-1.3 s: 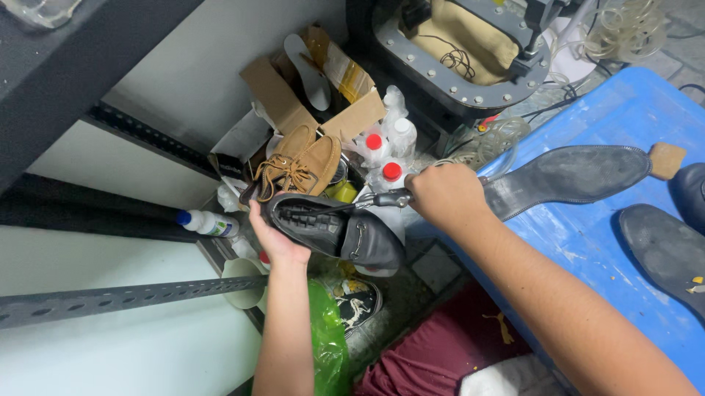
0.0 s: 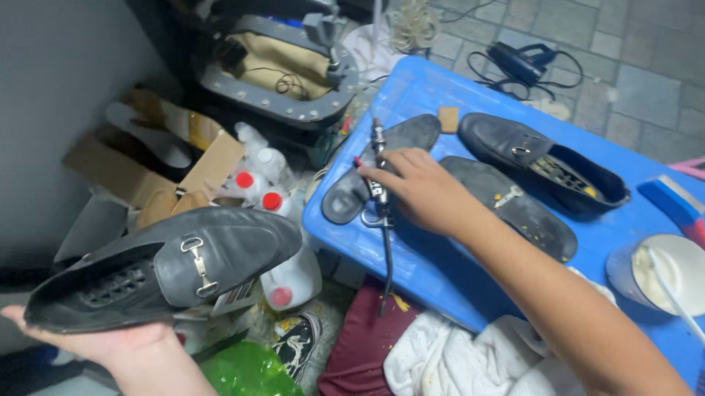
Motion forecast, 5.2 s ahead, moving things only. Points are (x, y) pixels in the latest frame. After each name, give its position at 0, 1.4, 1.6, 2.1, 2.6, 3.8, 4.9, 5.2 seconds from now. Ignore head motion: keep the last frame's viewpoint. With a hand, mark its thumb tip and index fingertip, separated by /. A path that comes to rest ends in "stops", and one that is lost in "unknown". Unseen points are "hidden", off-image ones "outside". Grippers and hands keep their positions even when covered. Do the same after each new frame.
black loafer with metal buckle: (171, 270) (546, 254) (547, 244) (568, 225) (570, 209) (521, 211) (461, 232) (461, 235)
metal air blow gun with red lever: (381, 198) (410, 165) stops
black insole with yellow-stained underside: (512, 207) (512, 207) (512, 207) (512, 207) (512, 207) (512, 207) (508, 182) (513, 180)
left hand: (15, 322)/(62, 256) (508, 352)/(480, 270) (507, 341)/(475, 264) (503, 312)/(492, 277) (480, 249)/(475, 239) (396, 224)/(396, 203) (452, 235)/(420, 171) (451, 243)/(439, 189)
right hand: (402, 202)/(361, 170) (642, 208)/(549, 185) (647, 210)/(551, 181) (633, 219)/(560, 200) (629, 222)/(566, 200) (569, 237)/(532, 211) (527, 229)/(540, 178) (529, 230)/(544, 179)

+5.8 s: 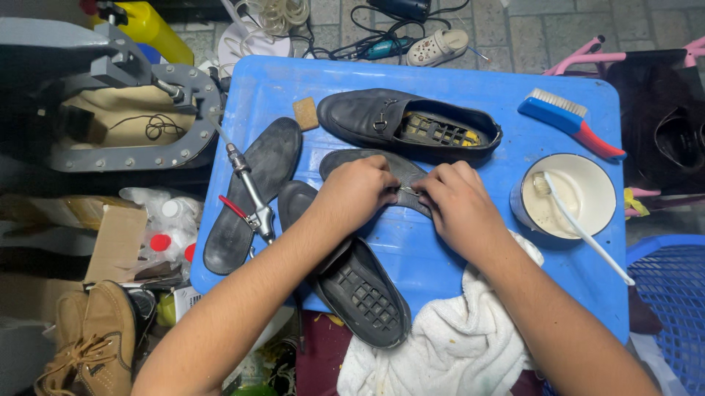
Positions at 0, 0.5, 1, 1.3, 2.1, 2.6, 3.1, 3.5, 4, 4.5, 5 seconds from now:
metal air blow gun with red lever: (260, 218) (260, 218) (260, 218) (260, 218) (260, 218) (260, 218) (261, 213) (261, 208) (267, 195) (264, 190) (259, 173)
plain black insole: (254, 192) (254, 192) (254, 192) (254, 192) (254, 192) (254, 192) (254, 192) (254, 192) (260, 167) (112, 164) (187, 112)
black insole with yellow-stained underside: (403, 183) (397, 184) (383, 178) (383, 189) outside (539, 218) (199, 221) (223, 211) (236, 221) (96, 200) (172, 132)
small flat metal wrench: (409, 191) (440, 173) (444, 169) stops
left hand: (394, 200)/(395, 183) (369, 193)/(364, 184) (205, 260)/(221, 224) (275, 235)/(278, 223) (318, 252)/(324, 214) (447, 231)/(459, 206) (193, 214)/(192, 197) (225, 212)/(174, 186) (262, 241)/(198, 194) (129, 206)/(67, 190) (178, 129)/(145, 128)
right hand: (422, 201)/(419, 188) (452, 185)/(449, 172) (435, 201)/(427, 177) (429, 204)/(422, 176) outside (567, 276)/(572, 247) (269, 271)/(282, 218) (306, 230)/(282, 209) (311, 206)/(297, 199) (312, 215)/(296, 205) (306, 217)/(293, 203)

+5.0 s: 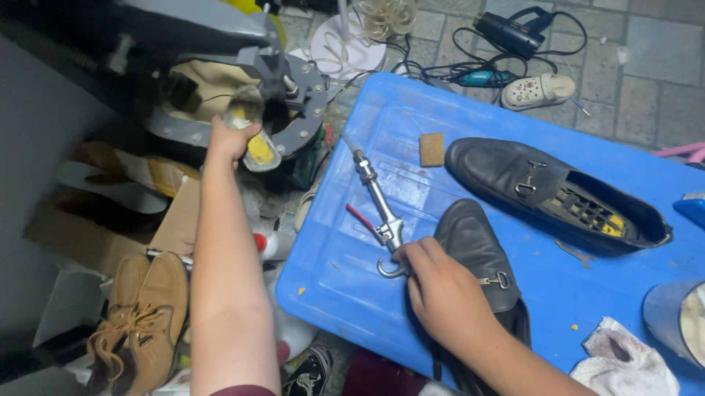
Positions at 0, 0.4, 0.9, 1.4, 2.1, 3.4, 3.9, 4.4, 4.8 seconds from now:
black loafer with metal buckle: (487, 275) (487, 275) (470, 301) (596, 255) (618, 187) (578, 217) stops
black loafer with metal buckle: (555, 196) (555, 196) (555, 196) (479, 160) (454, 226) (426, 310) (463, 282) (473, 277) (498, 279)
metal air blow gun with red lever: (389, 230) (388, 225) (403, 235) stops
plain black insole: (273, 110) (261, 72) hidden hidden hidden hidden (336, 99) stops
black insole with yellow-stained underside: (251, 126) (232, 121) (263, 135) stops
left hand: (259, 125)/(224, 116) (237, 116)/(199, 96) (305, 214)/(295, 197) (484, 233)/(523, 140) (440, 265)/(470, 192) (415, 356)/(393, 282) (464, 329)/(463, 260) (474, 317)/(481, 254) (486, 328)/(501, 297)
right hand: (411, 276)/(400, 258) (393, 289)/(391, 255) (502, 344)/(517, 279) (704, 291)/(699, 245) (698, 183)/(688, 155) (544, 347)/(554, 321) (591, 349)/(596, 323) (600, 368)/(604, 336) (578, 357)/(633, 297)

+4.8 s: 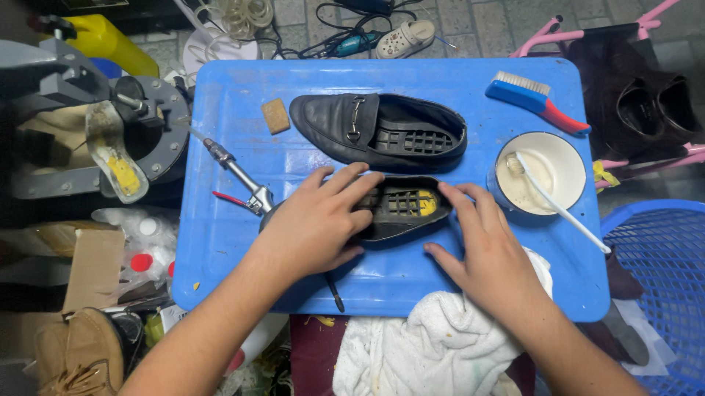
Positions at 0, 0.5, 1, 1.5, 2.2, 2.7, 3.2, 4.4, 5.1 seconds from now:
black loafer with metal buckle: (366, 211) (371, 211) (374, 211) (368, 217) (385, 215) (360, 228) (343, 219) (340, 222) (348, 232)
torn yellow foam insole piece: hidden hidden hidden hidden (401, 211) (398, 172) (253, 249) hidden hidden
left hand: (354, 254)/(356, 223) (347, 253)/(350, 218) (380, 234)/(347, 212) (353, 243)/(354, 202) (395, 206)/(402, 191) (361, 183)/(359, 147) (234, 262)/(229, 250) (265, 292)/(264, 276) (349, 226)/(341, 224)
right hand: (429, 250)/(447, 184) (436, 238)/(437, 223) (436, 242)/(435, 225) (434, 243)/(430, 227) (419, 251)/(419, 214) (412, 194)/(407, 187) (380, 214)/(378, 195) (398, 201)/(398, 185) (400, 217)/(393, 200)

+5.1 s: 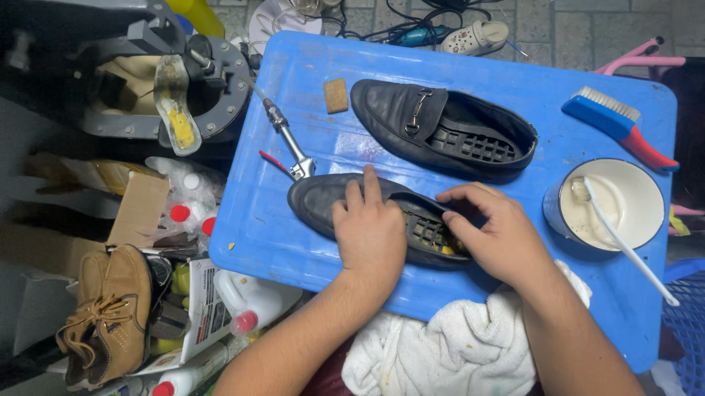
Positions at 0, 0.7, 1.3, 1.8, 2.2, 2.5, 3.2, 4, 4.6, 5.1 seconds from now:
black loafer with metal buckle: (391, 220) (379, 221) (378, 230) (381, 223) (380, 223) (379, 225) (366, 216) (349, 158) (451, 249) (400, 249)
left hand: (390, 214)/(383, 211) (312, 306)/(299, 300) (386, 232)/(394, 209) (405, 201)/(409, 200) (403, 210)/(406, 206) (398, 206)/(403, 202) (428, 237)/(431, 215) (315, 116)/(317, 91) (396, 231)/(378, 197) (263, 248)/(265, 241)
right hand: (447, 214)/(442, 196) (440, 219)/(436, 201) (438, 228)/(433, 200) (441, 225)/(433, 196) (445, 223)/(435, 200) (442, 228)/(428, 198) (452, 206)/(453, 196) (502, 349)/(497, 333) (475, 283)/(491, 236) (439, 280)/(446, 226)

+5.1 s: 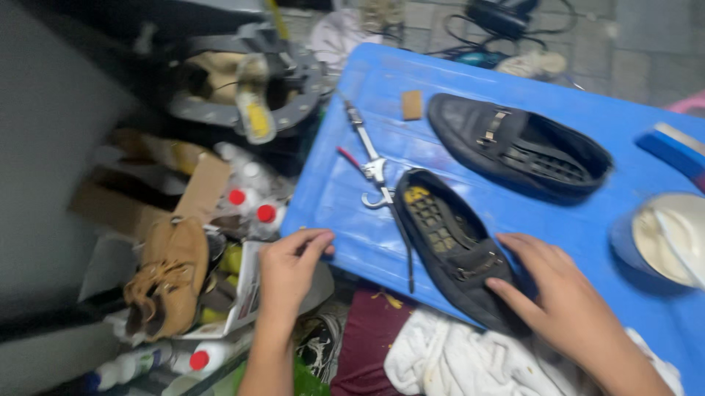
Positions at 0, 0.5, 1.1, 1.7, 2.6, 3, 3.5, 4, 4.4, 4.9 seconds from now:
black loafer with metal buckle: (518, 146) (518, 146) (518, 146) (504, 143) (504, 130) stops
black loafer with metal buckle: (463, 251) (462, 257) (462, 257) (462, 257) (465, 253) (479, 252) (477, 253) stops
small flat metal wrench: hidden hidden hidden hidden (519, 205) (456, 200) (451, 205) hidden hidden hidden
left hand: (326, 237)/(326, 231) (318, 248)/(317, 253) (390, 229)/(391, 205) (483, 186)/(500, 155) (437, 184)/(422, 173) (444, 179)/(438, 180) (421, 242)/(458, 167) stops
right hand: (494, 287)/(504, 237) (557, 270)/(553, 254) (563, 342)/(578, 310) (540, 257)/(548, 232) (526, 218)/(535, 212) (464, 211)/(465, 203) (461, 216)/(464, 208) (466, 218)/(461, 205) (455, 219)/(453, 203) (464, 219)/(458, 203)

